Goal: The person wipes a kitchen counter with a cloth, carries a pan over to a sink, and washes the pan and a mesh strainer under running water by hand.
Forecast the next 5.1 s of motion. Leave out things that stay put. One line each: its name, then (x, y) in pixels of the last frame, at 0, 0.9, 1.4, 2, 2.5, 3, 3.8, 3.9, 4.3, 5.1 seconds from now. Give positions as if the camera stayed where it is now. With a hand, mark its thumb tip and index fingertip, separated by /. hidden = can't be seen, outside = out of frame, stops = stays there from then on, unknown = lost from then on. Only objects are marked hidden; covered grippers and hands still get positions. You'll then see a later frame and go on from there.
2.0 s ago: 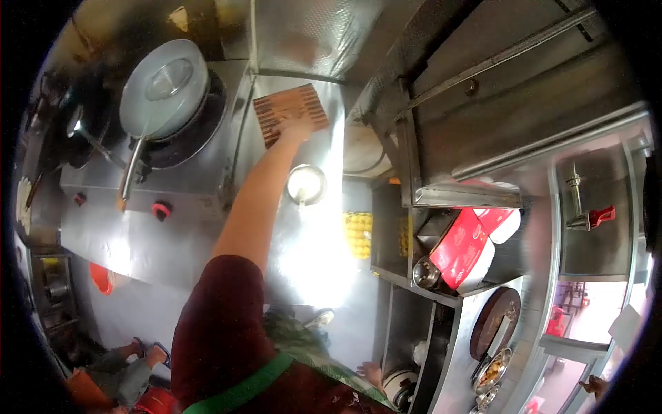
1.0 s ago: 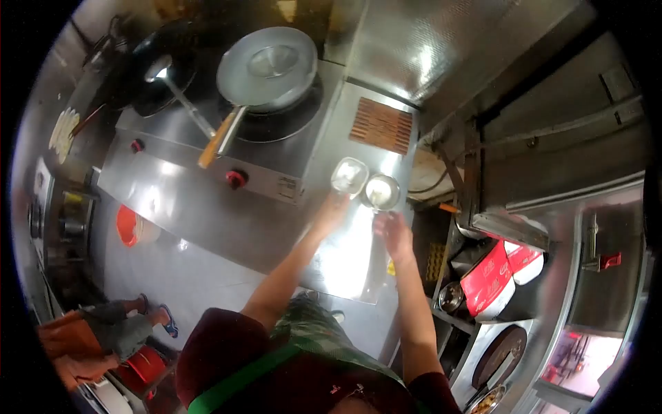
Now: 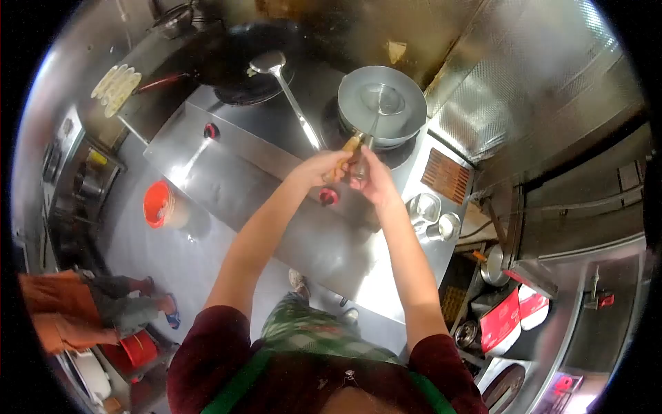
steel pan with wooden handle: (381, 107) (205, 197) (93, 251) (63, 206) (59, 172) (71, 124) (89, 92) (91, 91) (98, 88) (110, 79)
long-handled wire mesh strainer: (383, 100) (252, 123) (112, 194) (75, 192) (72, 164) (92, 114) (102, 86) (103, 86) (106, 82) (119, 78)
left hand: (350, 153)/(352, 161) (203, 315)/(209, 307) (106, 311)/(110, 308) (63, 240)/(65, 241) (54, 193)/(55, 195) (61, 142)/(61, 144) (72, 106)/(71, 109) (73, 106)/(73, 108) (79, 105)/(81, 105) (96, 93)/(96, 95)
right hand: (366, 150)/(360, 161) (326, 271)/(323, 251) (136, 273)/(132, 267) (81, 210)/(80, 206) (69, 177)/(69, 175) (76, 138)/(77, 135) (77, 110)/(79, 108) (77, 110)/(79, 108) (78, 107)/(80, 105) (92, 102)/(94, 101)

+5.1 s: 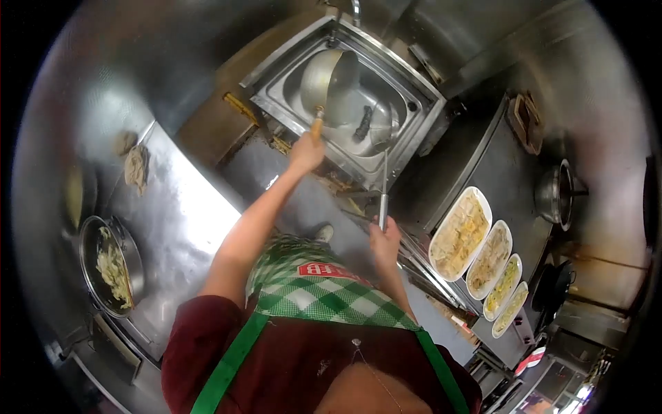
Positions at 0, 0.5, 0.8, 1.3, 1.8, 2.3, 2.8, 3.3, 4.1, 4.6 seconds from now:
steel pan with wooden handle: (330, 87) (337, 83) (334, 91) (332, 93) (342, 98) (342, 101) (341, 101) (345, 98) (351, 96) (351, 96)
long-handled wire mesh strainer: (384, 125) (387, 119) (375, 96) (376, 90) (384, 89) (391, 90) (407, 92) (426, 120) (436, 134) (401, 106)
left hand: (318, 142)/(311, 142) (307, 125)/(303, 111) (319, 119)/(318, 124) (326, 121)/(327, 127) (338, 125)/(339, 131) (340, 138)/(334, 136) (329, 145)/(328, 139) (336, 150)/(333, 137) (347, 152)/(349, 144) (325, 100)/(325, 99)
right hand: (372, 226)/(375, 220) (377, 206)/(379, 199) (367, 173)/(367, 170) (364, 157)/(364, 155) (370, 158)/(371, 156) (376, 162)/(375, 159) (384, 167)/(382, 162) (389, 190)/(386, 190) (388, 204)/(387, 200) (383, 179)/(382, 175)

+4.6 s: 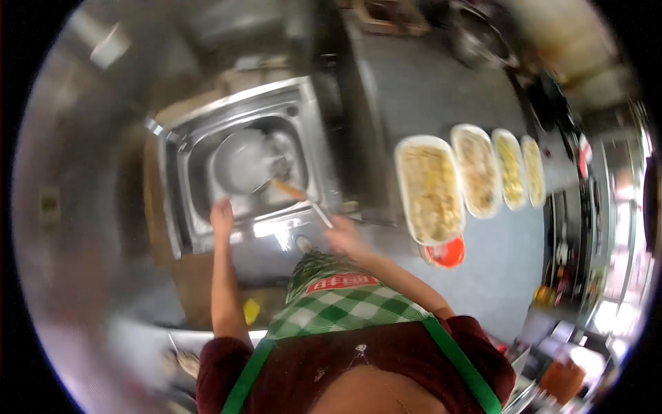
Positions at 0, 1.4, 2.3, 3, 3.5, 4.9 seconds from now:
long-handled wire mesh strainer: (271, 158) (229, 161) (213, 170) (218, 160) (226, 161) (237, 137)
left hand: (229, 203)/(228, 200) (216, 143)/(221, 144) (218, 188)/(226, 190) (234, 173)/(240, 174) (222, 144)/(228, 144) (224, 163)/(231, 168)
right hand: (325, 232)/(321, 226) (258, 212)/(263, 205) (198, 150)/(203, 151) (226, 179)/(233, 179) (250, 190)/(252, 186) (264, 183)/(266, 168)

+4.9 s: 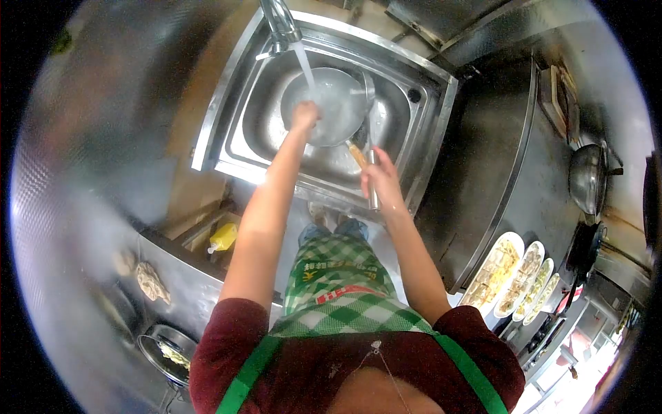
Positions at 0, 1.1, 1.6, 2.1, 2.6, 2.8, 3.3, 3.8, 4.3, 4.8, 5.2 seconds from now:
steel pan with wooden handle: (325, 107) (345, 92) (326, 114) (312, 117) (314, 116) (315, 115) (318, 116) (311, 110) (310, 103) (322, 109) (323, 107)
long-handled wire mesh strainer: (366, 93) (268, 126) (278, 136) (262, 153) (258, 146) (261, 140) (261, 129) (254, 130) (253, 129) (253, 131) (265, 132)
dark scouring cloth: (361, 135) (361, 135) (361, 135) (361, 135) (372, 126) (342, 90) (335, 126) (292, 133) (291, 118) (326, 140) (295, 122)
left hand: (317, 98)/(319, 108) (281, 153)/(288, 148) (298, 172)/(304, 165) (290, 179)/(296, 180) (283, 178)/(285, 173) (283, 177)/(284, 172) (273, 170)/(273, 166) (269, 166)/(270, 165) (270, 159)/(274, 162) (269, 160)/(276, 162) (281, 162)/(285, 166)
right hand: (366, 168)/(371, 148) (351, 167)/(365, 153) (324, 166)/(324, 170) (301, 88)/(297, 89) (370, 126)/(374, 108) (344, 102)/(350, 84) (332, 128)/(329, 124) (291, 131)/(292, 127) (296, 130)/(285, 126) (329, 141)/(324, 135) (298, 123)/(295, 117)

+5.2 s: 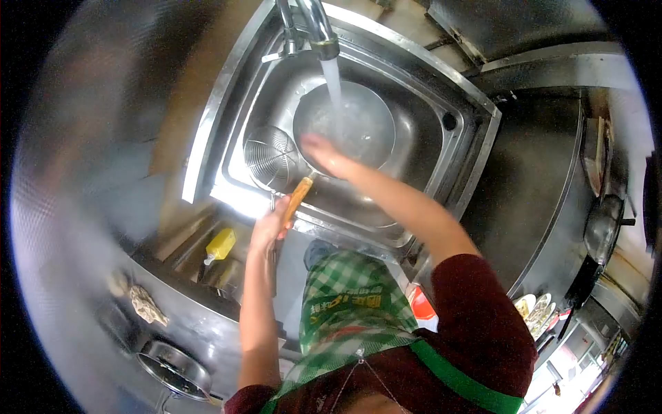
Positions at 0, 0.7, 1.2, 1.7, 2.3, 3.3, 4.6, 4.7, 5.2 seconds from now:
long-handled wire mesh strainer: (271, 157) (263, 154) (263, 159) (276, 158) (262, 157) (286, 167) (385, 129) (377, 132) (336, 149)
dark scouring cloth: (308, 144) (363, 137) (357, 127) (310, 112) (343, 153) (366, 140) hidden hidden hidden
chrome faucet lever: (271, 57) (271, 57) (271, 57) (271, 57) (271, 57) (271, 57) (272, 58) (269, 57) (292, 51)
left hand: (290, 199)/(294, 200) (283, 197)/(290, 199) (283, 200)/(292, 201) (290, 200)/(296, 204) (282, 198)/(291, 203) (286, 217)/(286, 223) (299, 60)/(292, 59) (290, 54)/(283, 50) (300, 172)/(294, 177)
right hand: (311, 144)/(308, 134) (358, 145)/(356, 133) (348, 136)/(349, 128) (309, 110)/(312, 108) (347, 156)/(345, 153) (372, 141)/(374, 124) (372, 204)/(374, 193) (364, 205)/(370, 192) (361, 236)/(366, 214)

